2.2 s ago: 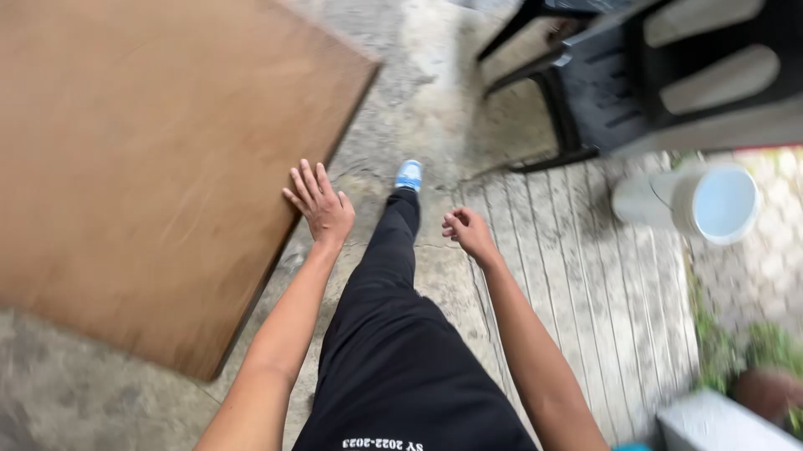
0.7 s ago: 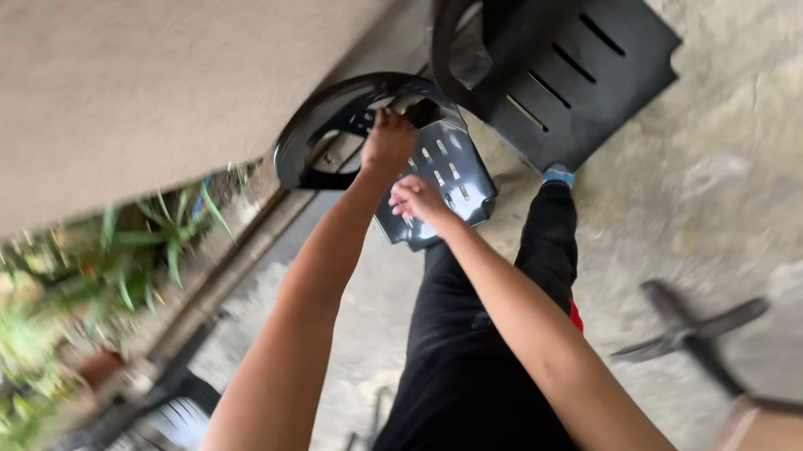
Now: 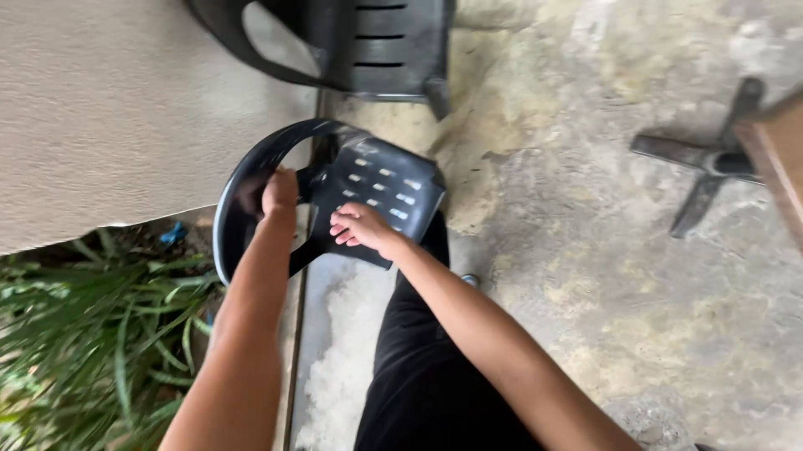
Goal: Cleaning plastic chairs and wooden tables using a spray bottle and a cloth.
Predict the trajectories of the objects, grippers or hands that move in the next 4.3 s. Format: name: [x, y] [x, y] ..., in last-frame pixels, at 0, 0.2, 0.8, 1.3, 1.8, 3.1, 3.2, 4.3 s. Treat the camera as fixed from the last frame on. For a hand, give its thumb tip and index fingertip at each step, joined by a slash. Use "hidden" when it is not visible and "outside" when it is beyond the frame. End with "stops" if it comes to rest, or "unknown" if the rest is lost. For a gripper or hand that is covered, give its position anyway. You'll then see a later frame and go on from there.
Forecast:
black plastic chair with perforated seat: [345, 194] [373, 204] [489, 263] [571, 364] [652, 436] outside outside outside
left hand: [286, 197]/[281, 189] [315, 220]/[311, 209] [423, 290]/[429, 269] [516, 342]/[513, 326] [599, 430]/[584, 418] outside outside outside
right hand: [334, 214]/[333, 221] [383, 253]/[378, 255] [449, 318]/[440, 317] [511, 449]/[513, 420] outside outside outside outside

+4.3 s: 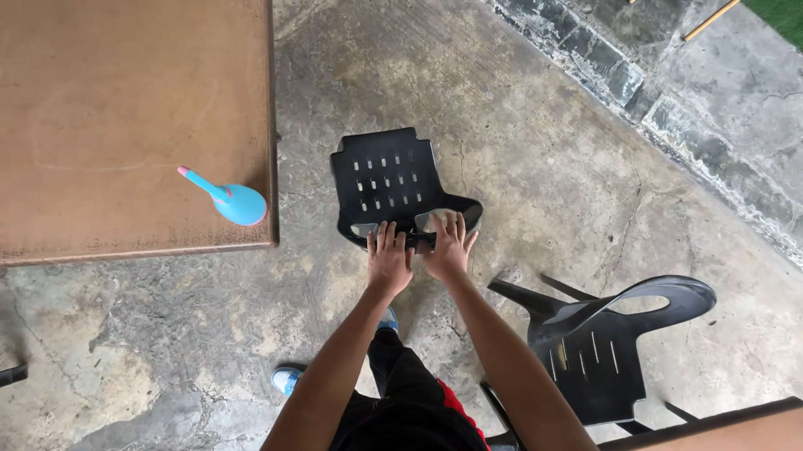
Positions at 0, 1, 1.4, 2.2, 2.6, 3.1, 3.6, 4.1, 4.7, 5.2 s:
black plastic chair with perforated seat: [395, 200] [365, 215] stops
black plastic chair with long seat slots: [13, 373] [13, 373] [13, 373] [13, 373] [13, 373] outside outside outside outside outside
left hand: [409, 250]/[401, 233] [130, 403]/[121, 374] [48, 393]/[42, 370] outside outside outside outside outside outside outside
right hand: [422, 244]/[433, 212] [136, 396]/[130, 385] [44, 383]/[49, 377] outside outside outside outside outside outside outside

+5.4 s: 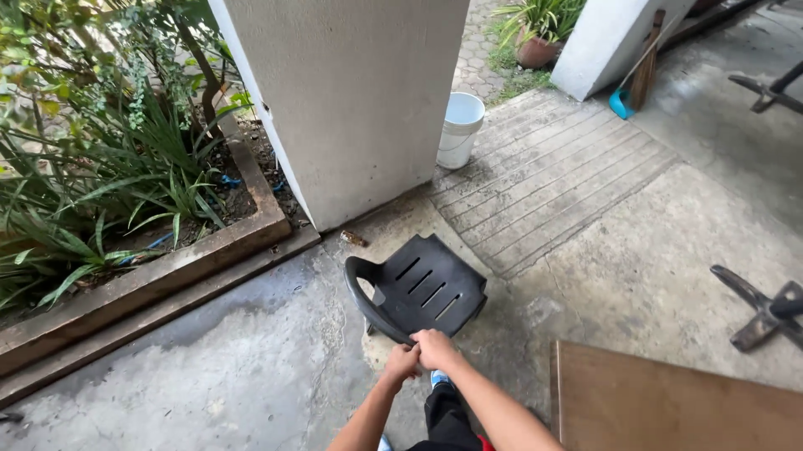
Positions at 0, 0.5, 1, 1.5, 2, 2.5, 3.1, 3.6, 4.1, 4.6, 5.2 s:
black plastic chair with long seat slots: [404, 294] [412, 306] [416, 308] [428, 315] [428, 318] [430, 318] [421, 321] [415, 332] [415, 297] [423, 228] [416, 221]
left hand: [421, 343]/[421, 357] [437, 365]/[439, 372] [439, 363]/[446, 368] [445, 363]/[446, 374] [434, 360]/[435, 369] [436, 358]/[438, 370] [417, 351]/[399, 347] [403, 349]/[388, 350] [399, 319]/[388, 318] [415, 246]/[403, 247] [400, 236]/[390, 244]
right hand: [417, 348]/[411, 336] [442, 375]/[437, 365] [446, 375]/[447, 361] [461, 378]/[458, 371] [441, 381]/[448, 370] [444, 388]/[447, 371] [416, 353]/[419, 366] [397, 362]/[410, 380] [399, 305]/[411, 323] [412, 246]/[421, 260] [404, 232]/[409, 244]

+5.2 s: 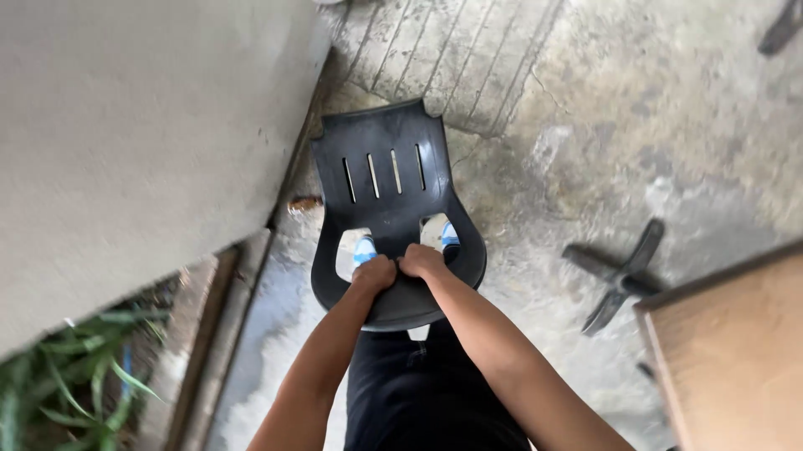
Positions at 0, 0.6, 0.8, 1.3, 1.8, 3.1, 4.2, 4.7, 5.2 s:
black plastic chair with long seat slots: [391, 213] [358, 147] stops
left hand: [393, 260]/[384, 267] [405, 282]/[407, 274] [525, 391]/[532, 378] outside outside outside outside outside outside
right hand: [395, 259]/[409, 260] [410, 319]/[420, 302] [523, 434]/[533, 422] outside outside outside outside outside outside

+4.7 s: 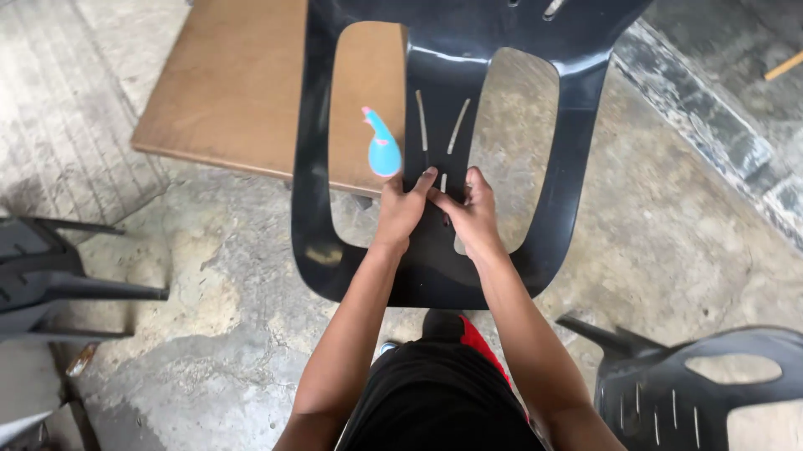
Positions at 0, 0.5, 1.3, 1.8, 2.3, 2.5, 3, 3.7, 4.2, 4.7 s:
black plastic chair with perforated seat: [452, 75] [232, 95] [238, 67] [283, 87] [292, 79] [298, 90] [299, 117] [327, 132] [333, 160] [333, 160]
square brown wooden table: [270, 81] [270, 81] [270, 81] [270, 81] [270, 81] [270, 81] [270, 81] [270, 81] [270, 81] [345, 127]
left hand: [431, 171]/[430, 178] [211, 176]/[225, 186] [124, 80]/[137, 95] [139, 57]/[139, 77] [124, 7]/[131, 23] [138, 2]/[139, 11] outside outside outside outside
right hand: [432, 192]/[448, 184] [229, 185]/[233, 186] [138, 95]/[140, 95] [118, 46]/[118, 51] [114, 7]/[113, 12] outside outside outside outside outside/[217, 13]

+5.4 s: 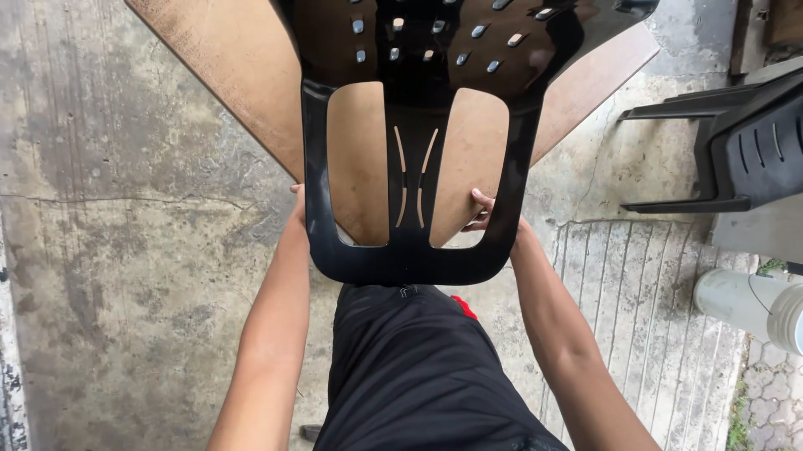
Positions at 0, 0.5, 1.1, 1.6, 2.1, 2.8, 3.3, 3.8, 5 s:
black plastic chair with perforated seat: [418, 88] [418, 88] [418, 88] [418, 88] [424, 52] [488, 199] hidden hidden hidden
square brown wooden table: [389, 50] outside [395, 30] [420, 34] [420, 34] [420, 34] hidden hidden hidden
left hand: [283, 193]/[297, 197] [296, 105]/[319, 115] [313, 155]/[342, 158] [296, 140]/[331, 152] [317, 105]/[318, 107] [511, 414]/[519, 415] outside outside outside
right hand: [473, 189]/[469, 195] [480, 130]/[477, 138] [488, 177]/[487, 178] [536, 157]/[506, 185] [500, 161]/[528, 140] [518, 432]/[516, 429] outside outside outside

